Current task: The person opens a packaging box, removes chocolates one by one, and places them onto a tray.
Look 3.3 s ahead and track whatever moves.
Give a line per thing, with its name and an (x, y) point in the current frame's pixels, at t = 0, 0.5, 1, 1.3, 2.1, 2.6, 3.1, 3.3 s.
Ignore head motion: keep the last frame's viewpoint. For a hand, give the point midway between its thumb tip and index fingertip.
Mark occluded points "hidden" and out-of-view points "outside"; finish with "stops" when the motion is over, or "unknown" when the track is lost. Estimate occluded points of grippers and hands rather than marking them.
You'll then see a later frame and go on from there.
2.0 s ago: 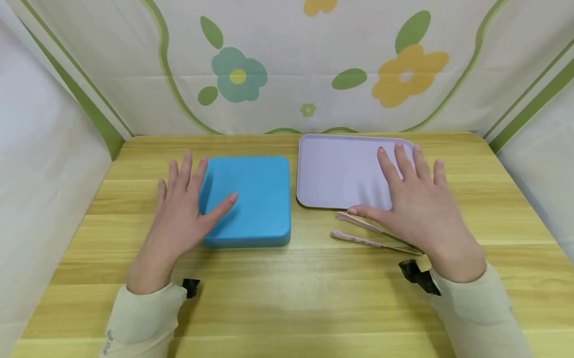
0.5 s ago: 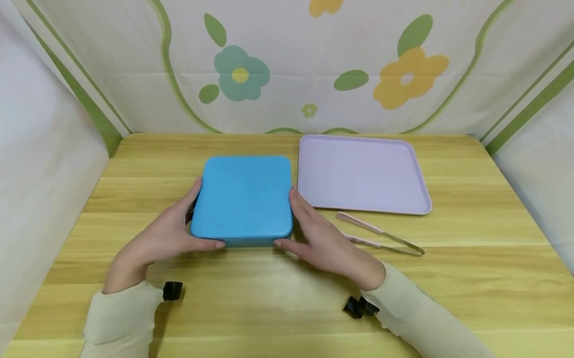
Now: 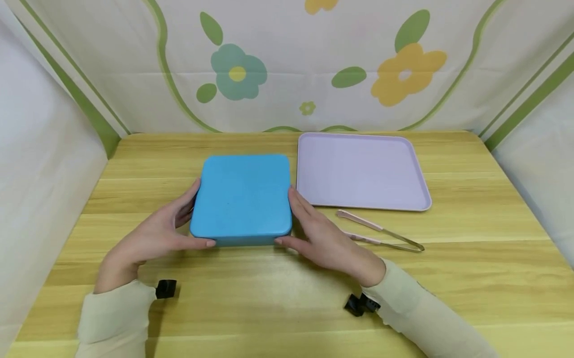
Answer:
blue tin lid: (243, 195) (243, 195) (243, 195) (242, 196) (242, 194) (242, 193) (243, 185) (240, 176)
left hand: (205, 208) (202, 208) (202, 210) (202, 210) (202, 208) (202, 208) (199, 195) (195, 180)

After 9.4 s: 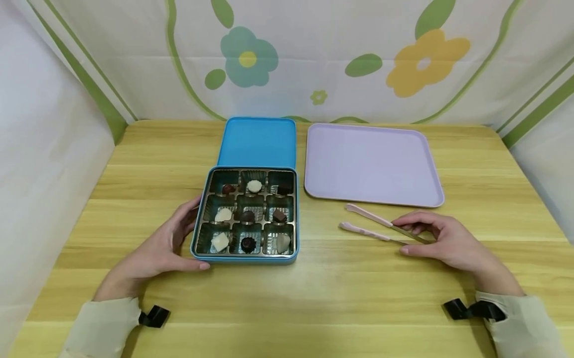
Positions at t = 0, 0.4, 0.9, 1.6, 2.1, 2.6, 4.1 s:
pink-tipped metal tongs: (387, 230) (387, 230) (386, 229) (385, 231) (384, 230) (374, 208) (312, 177)
right hand: (401, 237) (395, 238) (393, 237) (393, 238) (390, 237) (380, 216) (311, 179)

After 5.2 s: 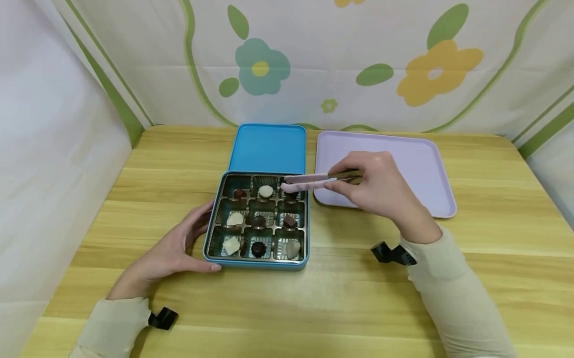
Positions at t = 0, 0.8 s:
pink-tipped metal tongs: (326, 180) (368, 151)
dark square chocolate: (291, 193) (329, 147)
right hand: (328, 182) (371, 150)

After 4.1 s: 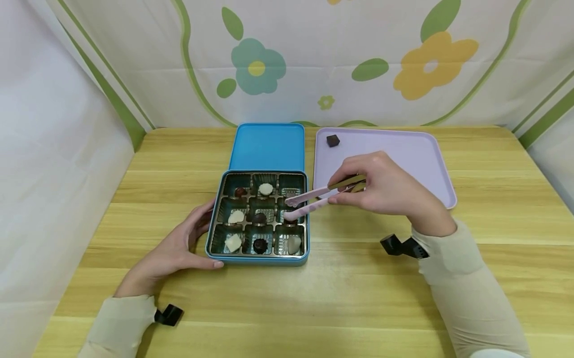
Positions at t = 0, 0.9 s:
right hand: (331, 197) (320, 203)

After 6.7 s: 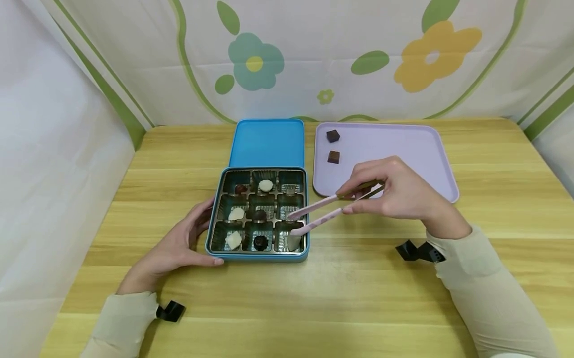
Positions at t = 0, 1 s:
pink-tipped metal tongs: (339, 204) (316, 214)
right hand: (343, 207) (319, 217)

